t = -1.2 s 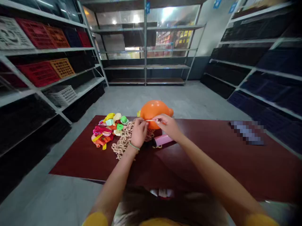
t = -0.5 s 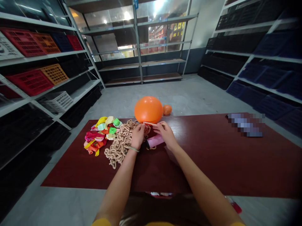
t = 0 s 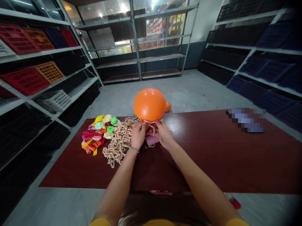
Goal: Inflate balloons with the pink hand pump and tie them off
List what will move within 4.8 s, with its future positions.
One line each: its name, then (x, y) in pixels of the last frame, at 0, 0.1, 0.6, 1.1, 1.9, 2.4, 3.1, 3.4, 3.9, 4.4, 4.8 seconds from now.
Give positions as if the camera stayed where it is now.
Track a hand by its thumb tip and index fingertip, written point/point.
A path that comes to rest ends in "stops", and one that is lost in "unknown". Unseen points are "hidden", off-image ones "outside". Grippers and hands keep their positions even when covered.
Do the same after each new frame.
orange balloon: (150, 105) (149, 105) (154, 109) (148, 105) (158, 111) (151, 112) (154, 115) stops
short beige string: (150, 123) (150, 124) (150, 123) (149, 124) (149, 126) (156, 124) (157, 128) (157, 129) (151, 128) stops
left hand: (145, 123)/(147, 128) (145, 123)/(147, 128) (143, 122)/(146, 128) (146, 123)/(148, 129) (143, 122)/(144, 128) (149, 128)/(153, 125) (156, 131)/(157, 136) (156, 131)/(155, 136) (152, 127)/(151, 137) (147, 124)/(149, 132) (149, 124)/(151, 132)
right hand: (155, 120)/(157, 123) (155, 120)/(157, 123) (157, 121)/(158, 124) (155, 119)/(156, 123) (155, 125)/(156, 126) (165, 115)/(167, 119) (161, 119)/(163, 117) (160, 123)/(163, 117) (164, 122)/(160, 116) (154, 128)/(154, 125) (157, 125)/(156, 126)

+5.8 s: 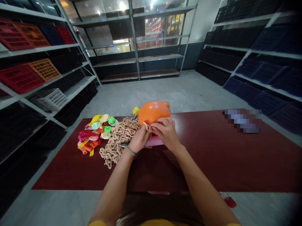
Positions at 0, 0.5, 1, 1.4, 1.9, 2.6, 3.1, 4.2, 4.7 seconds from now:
orange balloon: (154, 114) (151, 114) (149, 112) (146, 112) (150, 113) (149, 113) (151, 112) hidden (159, 109)
short beige string: (147, 126) (146, 126) (148, 128) (148, 129) (147, 128) (148, 129) (147, 128) (155, 112) hidden
left hand: (152, 130)/(151, 132) (149, 130)/(147, 130) (148, 128)/(146, 128) (149, 130)/(145, 130) (146, 127)/(145, 128) (148, 128)/(147, 128) (147, 126)/(145, 128) unknown
right hand: (153, 128)/(151, 126) (152, 130)/(151, 129) (152, 127)/(151, 125) (151, 131)/(150, 129) (155, 126)/(153, 126) (156, 128)/(156, 128) (151, 129)/(153, 127) (166, 121)/(165, 114) (152, 131)/(152, 123)

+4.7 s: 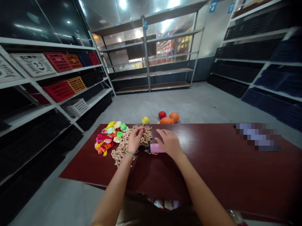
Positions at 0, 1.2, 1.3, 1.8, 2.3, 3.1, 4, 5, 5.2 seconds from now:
pink hand pump: (157, 148) (146, 141) (148, 139) (162, 137) (160, 140) stops
cream balloon: (118, 139) (111, 137) (114, 137) (134, 132) (126, 125) (124, 125) (131, 127) (134, 128) (135, 127)
left hand: (143, 130)/(144, 128) (112, 136)/(113, 138) (111, 132)/(112, 134) (130, 125)/(135, 125) (133, 128)/(128, 123) (133, 126)/(125, 122) (136, 127)/(132, 127) (138, 125)/(140, 125) (138, 126)/(141, 124)
right hand: (158, 138)/(157, 131) (146, 145)/(148, 136) (149, 144)/(150, 134) (165, 143)/(164, 132) (165, 145)/(162, 134) stops

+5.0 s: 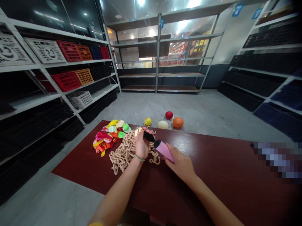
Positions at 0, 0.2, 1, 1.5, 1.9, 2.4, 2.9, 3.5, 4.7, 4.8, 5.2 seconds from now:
pink hand pump: (163, 150) (164, 149) (164, 149) (161, 150) (162, 149) (164, 149) (169, 148) (164, 148) (165, 146) (168, 146) (164, 146)
cream balloon: (138, 131) (139, 131) (141, 130) (137, 131) (125, 109) (133, 116) (155, 108) (124, 92) (123, 100) (145, 106) (116, 104)
left hand: (143, 129)/(146, 129) (143, 130)/(146, 128) (149, 131)/(153, 132) (141, 130)/(146, 132) (130, 114)/(133, 118) (142, 120)/(145, 125) (167, 120)/(168, 124) (143, 101)/(145, 108) (143, 109)/(144, 115) (157, 116)/(157, 123) (138, 112)/(138, 116)

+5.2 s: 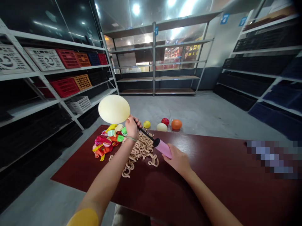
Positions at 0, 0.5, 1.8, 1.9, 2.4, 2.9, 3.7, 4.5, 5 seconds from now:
pink hand pump: (162, 148) (163, 149) (162, 148) (160, 149) (165, 148) (166, 149) (170, 148) (165, 152) (166, 150)
cream balloon: (114, 109) (119, 118) (111, 119) (105, 120) (116, 128) (122, 132) (103, 136) (113, 130) (108, 136)
left hand: (136, 115)/(135, 120) (137, 126)/(136, 129) (132, 125)/(132, 129) (129, 122)/(128, 127) (138, 128)/(138, 133) (144, 129)/(146, 135) (129, 128)/(133, 133) (138, 129)/(141, 134) (137, 128)/(140, 135)
right hand: (165, 154)/(166, 145) (168, 155)/(167, 146) (166, 154)/(165, 145) (166, 154)/(165, 145) (171, 152)/(170, 144) (171, 152)/(170, 144) (174, 152)/(171, 143) (170, 155)/(168, 146) (172, 154)/(170, 144)

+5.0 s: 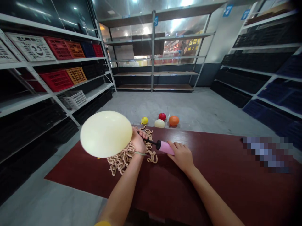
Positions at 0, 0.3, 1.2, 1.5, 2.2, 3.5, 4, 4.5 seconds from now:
pink hand pump: (166, 148) (167, 146) (165, 148) (165, 147) (165, 147) (166, 153) (160, 159) (158, 159)
cream balloon: (106, 134) (114, 129) (101, 137) (108, 136) (107, 137) (95, 131) (141, 115) (140, 118)
left hand: (137, 126)/(140, 132) (141, 126)/(144, 132) (132, 126)/(135, 131) (137, 126)/(140, 131) (135, 126)/(139, 132) (124, 127)/(128, 132) (145, 135)/(146, 141) (149, 137)/(148, 148)
right hand: (171, 151)/(169, 141) (173, 150)/(170, 141) (171, 152)/(169, 143) (171, 150)/(169, 142) (171, 150)/(169, 142) (167, 157)/(167, 145) (163, 162)/(161, 149) (160, 163)/(159, 150)

